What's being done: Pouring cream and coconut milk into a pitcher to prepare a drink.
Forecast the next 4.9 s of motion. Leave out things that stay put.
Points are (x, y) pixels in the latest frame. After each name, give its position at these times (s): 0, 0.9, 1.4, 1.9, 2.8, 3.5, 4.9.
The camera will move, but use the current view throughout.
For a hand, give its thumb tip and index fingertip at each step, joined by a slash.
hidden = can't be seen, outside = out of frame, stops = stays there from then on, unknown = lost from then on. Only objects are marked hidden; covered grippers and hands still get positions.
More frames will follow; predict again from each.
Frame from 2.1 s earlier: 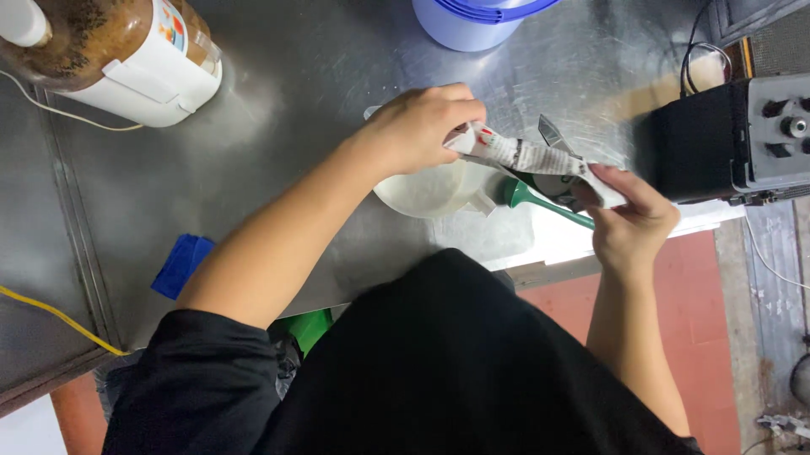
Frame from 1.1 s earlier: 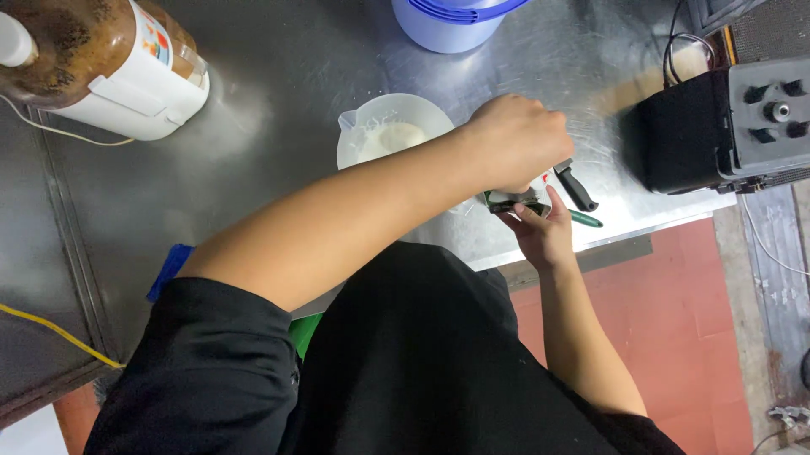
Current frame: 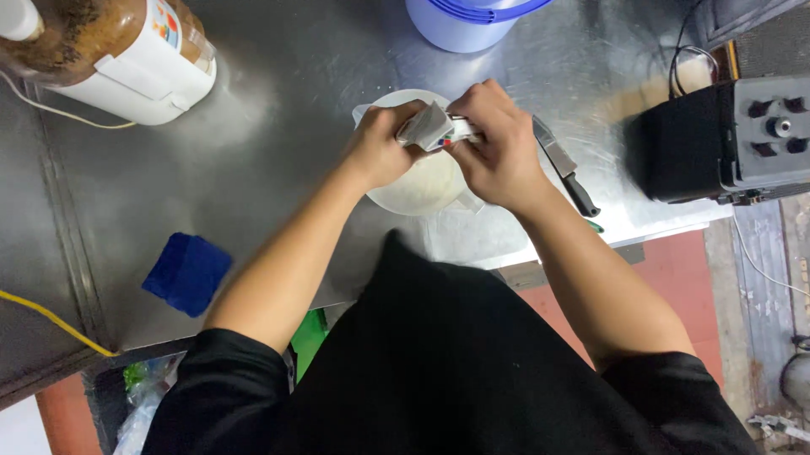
flattened white and green coconut milk carton: (440, 128) (451, 126) (429, 106) (429, 115) (427, 113) (429, 127) (434, 130)
left hand: (436, 147)/(434, 116) (447, 135)/(435, 127) (447, 128)/(433, 101) (436, 120)/(428, 111) (437, 119)/(425, 132) (424, 136)/(385, 95) (423, 155)/(421, 127)
right hand: (440, 142)/(453, 121) (445, 115)/(466, 123) (445, 104)/(465, 61) (437, 90)/(433, 113) (420, 156)/(442, 78) (424, 145)/(448, 116) (445, 148)/(459, 127)

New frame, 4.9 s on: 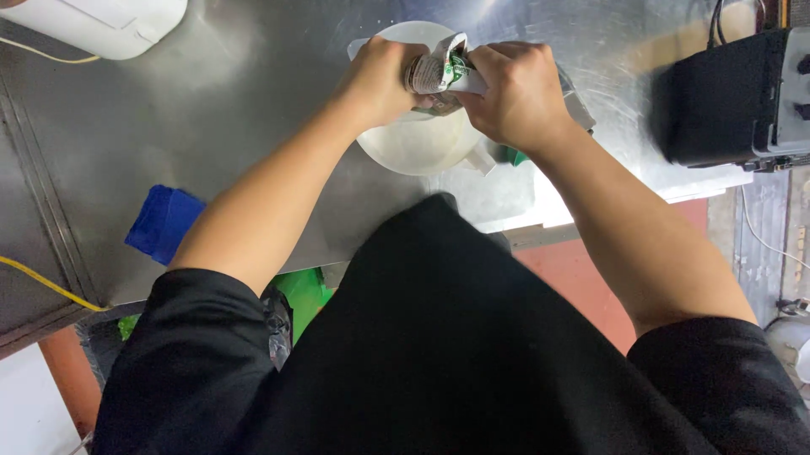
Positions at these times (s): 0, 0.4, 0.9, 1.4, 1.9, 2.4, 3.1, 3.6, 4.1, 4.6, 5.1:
flattened white and green coconut milk carton: (444, 73) (444, 80) (445, 84) (449, 84) (456, 61) (450, 80) (449, 79) (464, 54) (464, 56) (468, 74) (465, 91)
left hand: (429, 104)/(428, 70) (428, 95)/(431, 73) (424, 92)/(433, 78) (424, 93)/(437, 79) (439, 95)/(442, 60) (423, 88)/(429, 78) (421, 86)/(428, 81) (427, 74)/(432, 54) (420, 75)/(422, 58) (424, 87)/(429, 80) (425, 95)/(424, 89)
right hand: (456, 96)/(475, 71) (466, 97)/(477, 81) (465, 104)/(474, 84) (464, 104)/(479, 90) (462, 86)/(481, 39) (468, 99)/(477, 61) (472, 95)/(478, 76) (478, 79)/(494, 36) (471, 101)/(481, 45) (449, 98)/(457, 79) (465, 101)/(462, 90)

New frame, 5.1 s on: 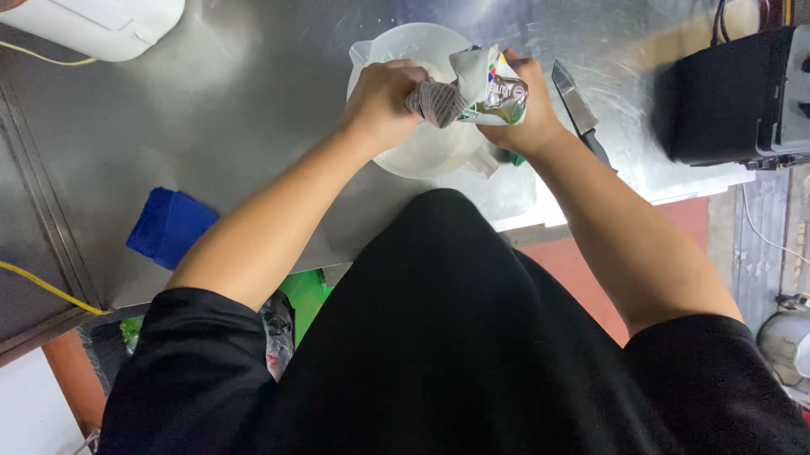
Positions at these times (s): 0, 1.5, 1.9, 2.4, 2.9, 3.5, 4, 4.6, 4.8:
flattened white and green coconut milk carton: (468, 94) (465, 72) (456, 82) (457, 85) (464, 66) (447, 71) (448, 97) (460, 90) (462, 94)
left hand: (428, 98)/(427, 92) (428, 78)/(445, 59) (436, 91)/(435, 76) (430, 99)/(438, 84) (422, 87)/(424, 76) (421, 102)/(418, 87) (420, 94)/(416, 83) (405, 93)/(418, 77) (412, 87)/(425, 77)
right hand: (468, 103)/(465, 91) (460, 100)/(480, 39) (465, 86)/(460, 51) (462, 91)/(461, 51) (468, 109)/(490, 35) (463, 83)/(457, 77) (444, 101)/(452, 78) (463, 117)/(508, 29) (479, 101)/(468, 53)

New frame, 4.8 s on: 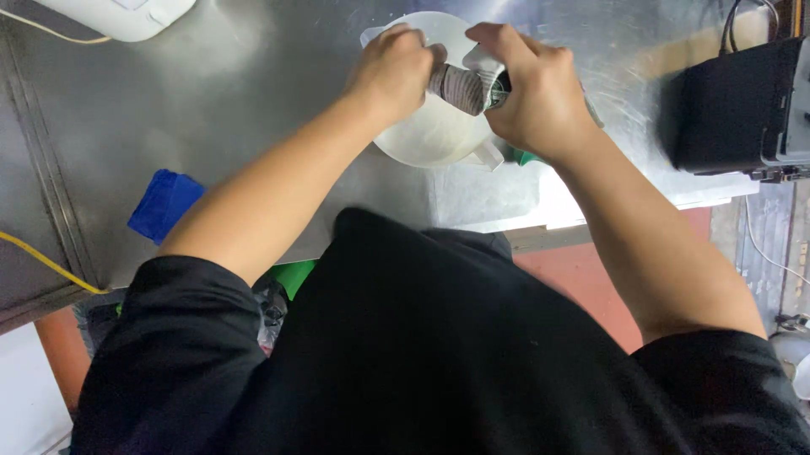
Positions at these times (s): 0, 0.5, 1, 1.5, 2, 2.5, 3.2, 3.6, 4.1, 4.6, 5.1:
flattened white and green coconut milk carton: (470, 83) (468, 97) (464, 95) (461, 91) (459, 72) (460, 85) (510, 70) (522, 92) (441, 101) (463, 42) (474, 66)
left hand: (421, 77)/(434, 67) (435, 77)/(446, 64) (432, 88)/(439, 78) (438, 88)/(441, 76) (433, 85)/(439, 75) (429, 84)/(437, 72) (440, 180)/(431, 166) (521, 155)/(504, 142) (440, 171)/(431, 152) (417, 74)/(419, 49) (419, 73)/(421, 60)
right hand: (487, 89)/(478, 38) (496, 96)/(470, 63) (491, 89)/(460, 67) (484, 83)/(464, 68) (490, 70)/(472, 51) (491, 81)/(462, 58) (535, 60)/(559, 22) (561, 112)/(546, 102) (469, 104)/(471, 62) (471, 105)/outside (455, 84)/(455, 70)

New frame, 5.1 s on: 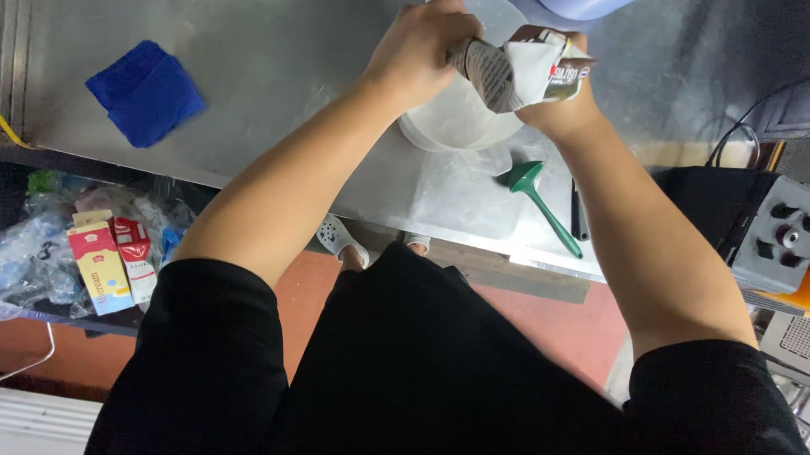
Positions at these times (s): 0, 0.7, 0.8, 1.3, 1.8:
flattened white and green coconut milk carton: (521, 68) (519, 59) (522, 59) (482, 2) (257, 92)
left hand: (468, 52)/(476, 39) (475, 52)/(477, 38) (476, 52)/(478, 38) (468, 41)/(448, 14) (261, 129)/(288, 119)
right hand: (496, 79)/(502, 65) (494, 77)/(492, 62) (493, 77)/(493, 65) (534, 92)/(556, 50) (379, 205)/(375, 200)

